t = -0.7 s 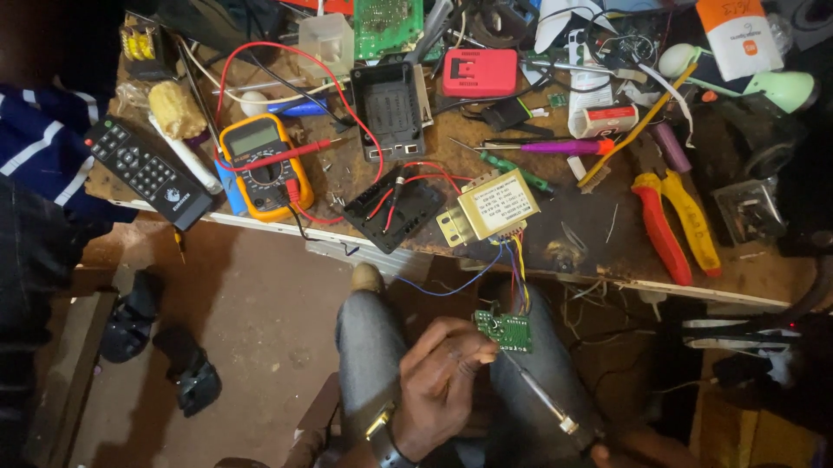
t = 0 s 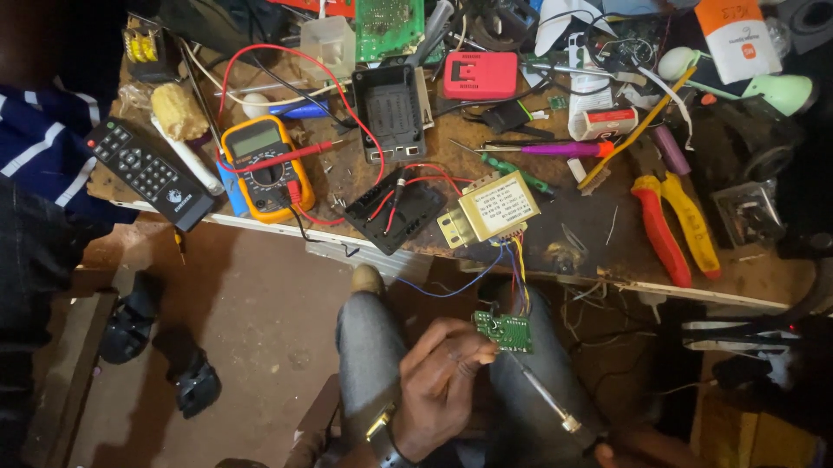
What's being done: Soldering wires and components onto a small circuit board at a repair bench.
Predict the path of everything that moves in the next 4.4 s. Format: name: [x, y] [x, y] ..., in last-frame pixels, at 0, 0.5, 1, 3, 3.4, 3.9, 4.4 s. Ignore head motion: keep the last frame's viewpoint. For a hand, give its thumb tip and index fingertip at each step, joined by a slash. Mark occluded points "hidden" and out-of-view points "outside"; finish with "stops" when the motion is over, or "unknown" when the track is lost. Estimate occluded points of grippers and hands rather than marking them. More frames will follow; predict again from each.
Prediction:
black-handled soldering iron: hidden [580, 439] [597, 422] [709, 319] [689, 299] [682, 295] [697, 304]

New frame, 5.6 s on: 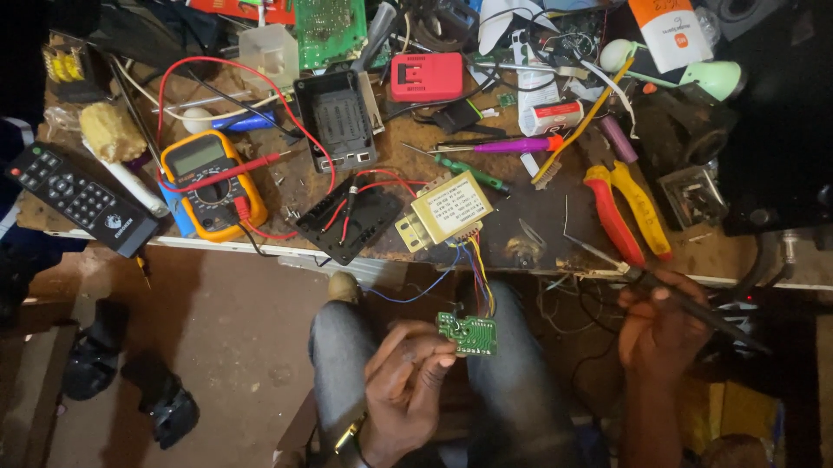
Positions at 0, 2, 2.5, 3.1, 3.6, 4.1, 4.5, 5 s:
black-handled soldering iron: [639, 277] [577, 392] [566, 392] [574, 401] stops
right hand: [657, 287]/[660, 278] [619, 418]/[613, 391] [595, 419]/[590, 390] [601, 430]/[602, 399] [595, 426]/[599, 398] [607, 439]/[601, 405] [609, 444]/[608, 402] [598, 435]/[600, 406]

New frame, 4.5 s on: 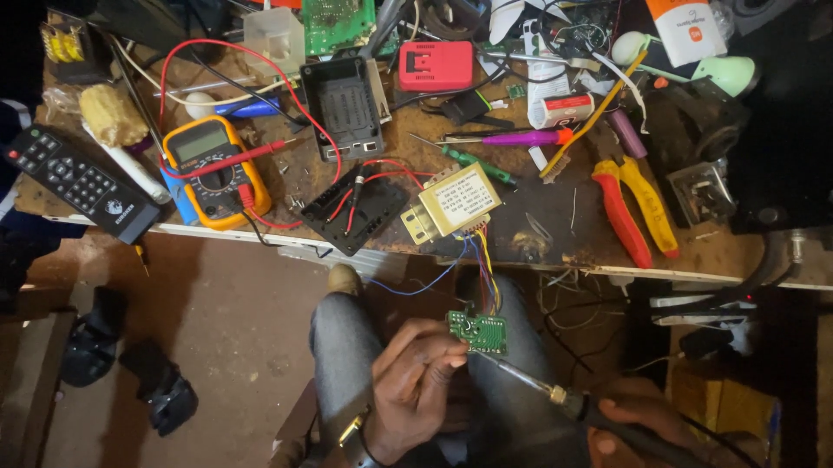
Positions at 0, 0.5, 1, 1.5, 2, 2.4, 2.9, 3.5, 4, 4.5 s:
right hand: [610, 440]/[610, 399] [600, 432]/[603, 402] [617, 453]/[607, 411] [621, 442]/[611, 416] [630, 445]/[616, 412] [629, 456]/[606, 413] [603, 446]/[606, 411] [596, 448]/[602, 415] [615, 406]/[618, 452] [604, 452]/[603, 417]

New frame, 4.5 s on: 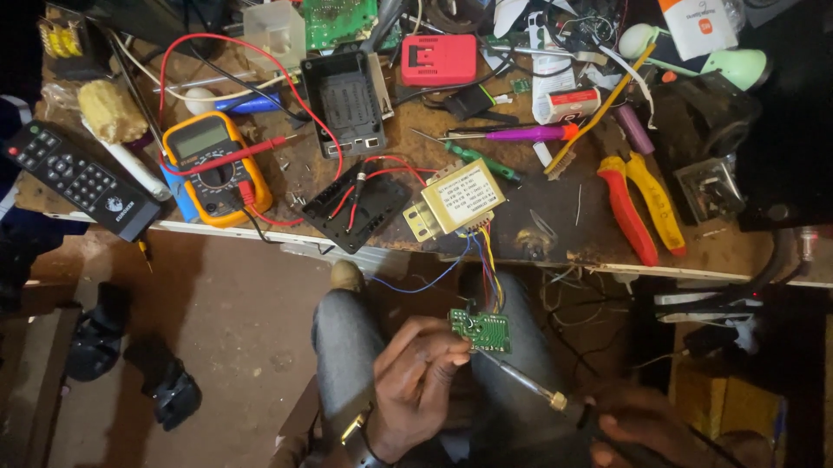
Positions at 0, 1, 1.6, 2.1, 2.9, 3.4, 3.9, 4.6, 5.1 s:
black-handled soldering iron: [574, 412] [576, 411] [573, 411] [580, 410] [607, 373] [541, 326] [544, 331] [547, 332] [553, 334]
left hand: [455, 351]/[466, 345] [453, 349]/[467, 347] [452, 347]/[466, 345] [451, 349]/[466, 345] [453, 346]/[466, 344] [453, 349]/[465, 345] [452, 353]/[468, 349] [456, 357]/[468, 347] [471, 360]/[470, 341]
right hand: [605, 453]/[605, 418] [599, 453]/[608, 416] [595, 452]/[603, 417] [606, 456]/[614, 420] [630, 405]/[583, 404] [500, 370]/[511, 348] [506, 374]/[516, 350] [511, 378]/[517, 353] [512, 375]/[544, 362]

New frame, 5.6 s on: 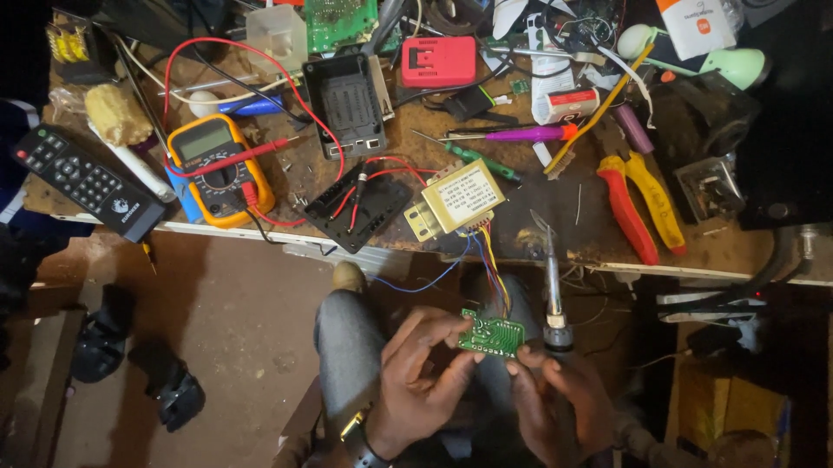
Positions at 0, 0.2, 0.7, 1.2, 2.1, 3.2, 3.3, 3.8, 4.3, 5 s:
small green circuit board: [492, 335] [490, 335] [490, 337] [490, 335] [468, 310] [479, 316] [474, 315] [476, 321] hidden hidden
black-handled soldering iron: [557, 338] [553, 337] [552, 343] [559, 330] [550, 310] [598, 267] [590, 261] [601, 272] [436, 285] [437, 271]
thin blue wire: [422, 289] [422, 289] [422, 289] [422, 289] [422, 289] [422, 289] [432, 285] [450, 305] [393, 325] [399, 323]
left hand: [475, 352]/[469, 322] [476, 352]/[469, 325] [472, 356]/[472, 339] [476, 356]/[473, 333] [439, 313]/[441, 313] [457, 320]/[454, 317] [451, 312]/[438, 295] [450, 326]/[456, 292] [454, 349]/[452, 335] [452, 349]/[449, 352]
right hand: [521, 378]/[548, 368] [529, 384]/[531, 367] [517, 372]/[541, 371] [536, 370]/[528, 358] [518, 349]/[530, 335] [574, 307]/[568, 276] [532, 306]/[588, 288] [544, 315]/[594, 297] [419, 341]/[428, 321] [421, 323]/[424, 298]

